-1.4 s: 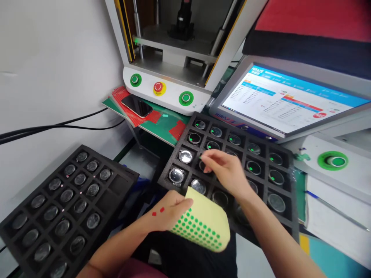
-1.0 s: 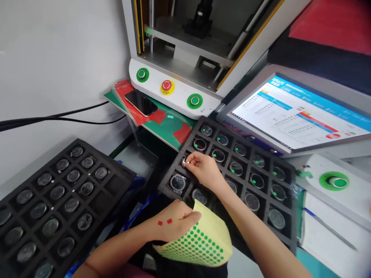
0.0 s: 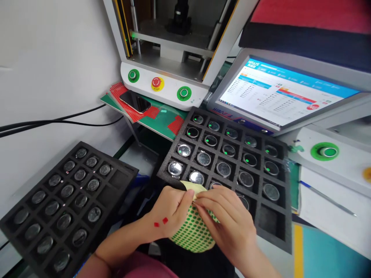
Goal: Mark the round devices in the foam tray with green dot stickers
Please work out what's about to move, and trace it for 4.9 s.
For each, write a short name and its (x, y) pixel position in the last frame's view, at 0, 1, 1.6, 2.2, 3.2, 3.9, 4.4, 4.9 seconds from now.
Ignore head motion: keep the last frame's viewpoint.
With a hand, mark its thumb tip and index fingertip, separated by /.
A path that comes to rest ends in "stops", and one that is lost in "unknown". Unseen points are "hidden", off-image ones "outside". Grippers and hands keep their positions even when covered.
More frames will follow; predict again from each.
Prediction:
yellow sheet of green dot stickers: (194, 225) (200, 195) (209, 211) (212, 229) (213, 224) (220, 231) (221, 240) (223, 230)
left hand: (193, 190)/(184, 213) (188, 179)/(176, 198) (205, 208)/(190, 220) (207, 216)/(199, 225) (205, 213)/(192, 220) (215, 221)/(199, 231) (227, 229)/(218, 242) (222, 223)/(215, 237)
right hand: (200, 203)/(196, 206) (197, 154)/(203, 158) (210, 204)/(205, 207) (217, 213)/(210, 211) (223, 169)/(224, 174) (225, 212)/(217, 212) (239, 228)/(234, 232) (262, 199)/(258, 203)

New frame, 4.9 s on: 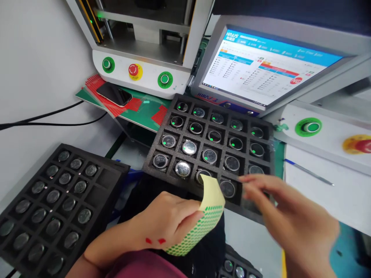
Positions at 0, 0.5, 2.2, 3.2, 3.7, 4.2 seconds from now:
yellow sheet of green dot stickers: (203, 220) (199, 217) (239, 219) (208, 212) (213, 215) (211, 242)
left hand: (201, 213)/(196, 228) (196, 206)/(188, 222) unknown
right hand: (241, 184)/(238, 188) (226, 161)/(230, 166) (246, 224)/(245, 234) (253, 169)/(253, 176) (259, 199)/(256, 199) (224, 216)/(218, 215)

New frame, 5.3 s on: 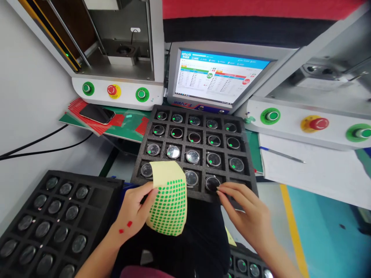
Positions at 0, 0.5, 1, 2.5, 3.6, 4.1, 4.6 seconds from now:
yellow sheet of green dot stickers: (168, 199) (169, 199) (171, 199) (184, 204) (180, 207) (133, 169) (164, 187)
left hand: (158, 189)/(164, 197) (157, 187)/(162, 195) (160, 187)/(164, 194) (174, 195)/(177, 211) (174, 190)/(171, 202) (117, 164)/(118, 160) (158, 189)/(152, 199)
right hand: (222, 192)/(219, 193) (223, 187)/(221, 187) (218, 187)/(216, 188) (202, 199)/(199, 196) (191, 200)/(188, 201) (187, 179)/(188, 183) (177, 190)/(174, 187)

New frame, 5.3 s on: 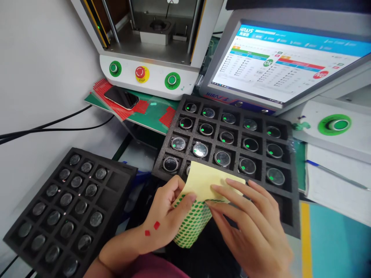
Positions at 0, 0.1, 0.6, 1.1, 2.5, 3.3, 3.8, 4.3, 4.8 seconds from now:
yellow sheet of green dot stickers: (198, 202) (198, 200) (147, 161) (154, 164) (117, 152) (151, 169) (164, 164) (163, 196) (162, 234)
left hand: (198, 194)/(183, 204) (198, 195)/(184, 204) (130, 152)/(131, 143) (137, 161)/(139, 157) (101, 150)/(102, 147) (126, 153)/(124, 140) (148, 163)/(145, 159) unknown
right hand: (211, 200)/(211, 202) (210, 198)/(211, 199) (205, 178)/(203, 181) (192, 170)/(195, 170) (185, 172)/(184, 175) (199, 191)/(192, 175) (241, 209)/(246, 210) (203, 190)/(208, 198) (182, 192)/(188, 199)

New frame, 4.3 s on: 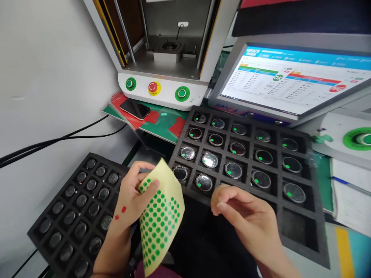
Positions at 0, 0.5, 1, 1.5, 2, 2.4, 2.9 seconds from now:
yellow sheet of green dot stickers: (174, 203) (173, 240) (178, 242) (180, 242) (170, 240) (145, 224) (171, 212)
right hand: (214, 201)/(218, 210) (192, 201)/(199, 209) (200, 195)/(202, 202) (202, 193)/(204, 193) (196, 188)/(194, 193) (177, 174)/(177, 177) (183, 190)/(184, 172)

